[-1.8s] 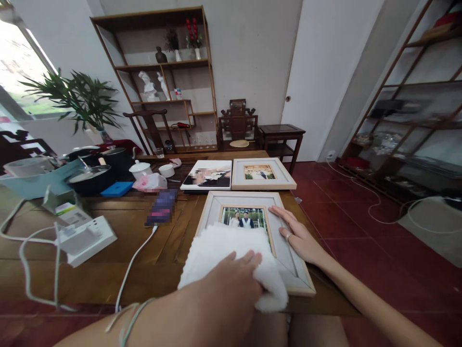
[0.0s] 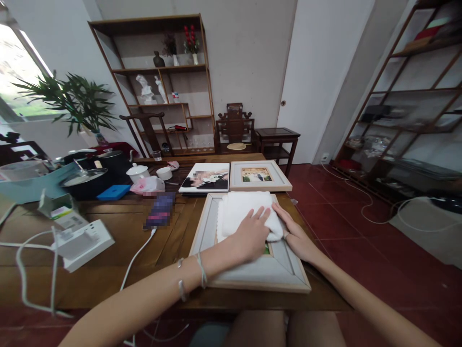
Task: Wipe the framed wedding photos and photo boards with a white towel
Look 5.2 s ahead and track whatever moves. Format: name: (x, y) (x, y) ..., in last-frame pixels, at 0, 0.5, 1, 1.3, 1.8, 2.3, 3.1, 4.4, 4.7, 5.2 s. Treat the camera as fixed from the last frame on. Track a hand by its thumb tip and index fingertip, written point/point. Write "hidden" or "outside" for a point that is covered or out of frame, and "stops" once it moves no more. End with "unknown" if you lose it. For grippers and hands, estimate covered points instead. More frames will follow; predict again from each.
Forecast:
white towel: (248, 216) (244, 284) (231, 203) (232, 241) (219, 208) (221, 276) (211, 217) (197, 262) (204, 236) (206, 226)
left hand: (262, 239)/(264, 233) (278, 315)/(277, 294) (237, 217)/(248, 215) (245, 269)/(250, 263) (227, 227)/(238, 223) (235, 313)/(248, 297) (212, 235)/(222, 232) (205, 302)/(209, 288) (214, 262)/(218, 255) (220, 250)/(222, 242)
right hand: (278, 228)/(271, 205) (274, 229)/(262, 219) (275, 229)/(262, 217) stops

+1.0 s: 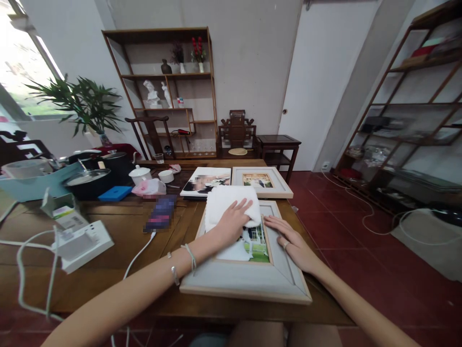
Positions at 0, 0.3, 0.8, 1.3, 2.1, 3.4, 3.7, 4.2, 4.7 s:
white towel: (232, 208) (233, 247) (220, 213) (221, 283) (212, 222) (196, 267) (205, 241) (207, 231) (208, 242)
left hand: (238, 223)/(249, 221) (245, 277)/(250, 271) (228, 232)/(238, 229) (235, 322)/(247, 306) (213, 240)/(222, 238) (204, 310)/(208, 295) (213, 268)/(217, 261) (220, 256)/(222, 248) (229, 266)/(229, 259)

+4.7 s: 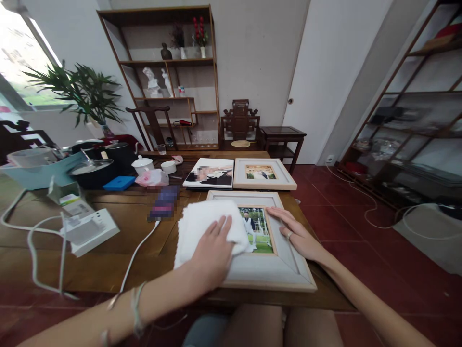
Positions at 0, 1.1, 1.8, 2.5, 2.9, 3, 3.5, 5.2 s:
white towel: (211, 230) (219, 202) (243, 251) (248, 204) (253, 256) (248, 272) (240, 248) (196, 266)
left hand: (231, 253)/(231, 247) (244, 216)/(242, 209) (269, 286)/(267, 274) (264, 226)/(266, 220) (278, 303)/(274, 285) (278, 323)/(272, 301) (264, 284)/(261, 271) (208, 300)/(223, 282)
right hand: (280, 228)/(267, 211) (280, 227)/(267, 211) (281, 227)/(268, 211) (280, 220)/(275, 203) (281, 218)/(272, 204) (278, 221)/(267, 211) (273, 225)/(263, 212) (281, 227)/(271, 207)

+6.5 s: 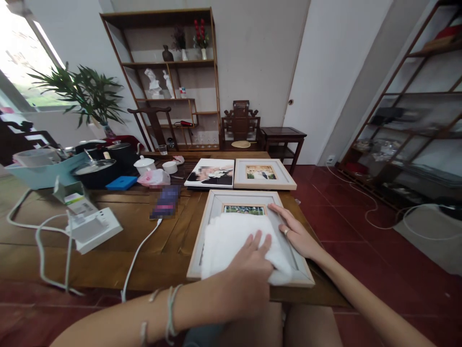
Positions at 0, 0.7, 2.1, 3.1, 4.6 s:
white towel: (243, 248) (207, 234) (249, 211) (201, 211) (190, 235)
framed wedding photo with green garden scene: (247, 227) (247, 227) (247, 227) (245, 228) (290, 229)
left hand: (264, 283)/(265, 270) (217, 258)/(224, 257) (268, 232)/(274, 221) (189, 226)/(203, 216) (222, 233)/(233, 216)
right hand: (281, 226)/(270, 206) (281, 227)/(270, 206) (283, 218)/(281, 197) (284, 228)/(277, 200) (319, 221)/(316, 222)

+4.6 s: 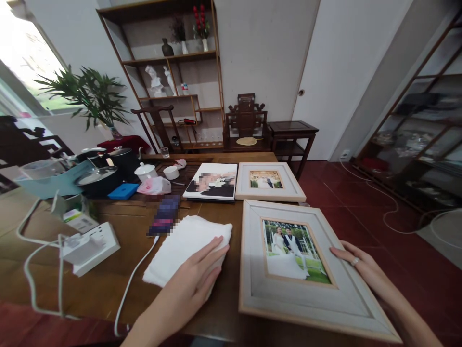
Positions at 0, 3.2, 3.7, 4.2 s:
white towel: (189, 251) (175, 255) stops
framed wedding photo with green garden scene: (296, 252) (269, 184) (266, 182) (265, 181)
framed wedding photo with golden hall scene: (266, 180) hidden hidden (262, 254)
right hand: (331, 247)/(327, 244) (291, 180)/(288, 174) (289, 177)/(291, 171) (303, 252)/(304, 226)

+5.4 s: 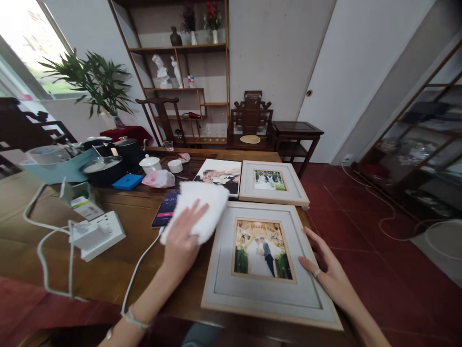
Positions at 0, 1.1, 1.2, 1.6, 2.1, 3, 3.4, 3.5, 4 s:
white towel: (196, 211) (214, 214) (215, 213) (217, 212) (205, 281) (208, 286) (224, 205) (226, 208) (231, 272)
left hand: (198, 230)/(206, 226) (224, 231)/(229, 231) (225, 229)/(232, 225) (224, 228)/(231, 230) (223, 322)/(221, 326) (234, 332)/(235, 316) (241, 226)/(244, 216) (242, 230)/(245, 222) (258, 322)/(254, 305)
right hand: (302, 253)/(305, 229) (300, 258)/(286, 236) (299, 258)/(286, 236) (301, 258)/(288, 233) (302, 258)/(286, 233) (297, 255)/(282, 231) stops

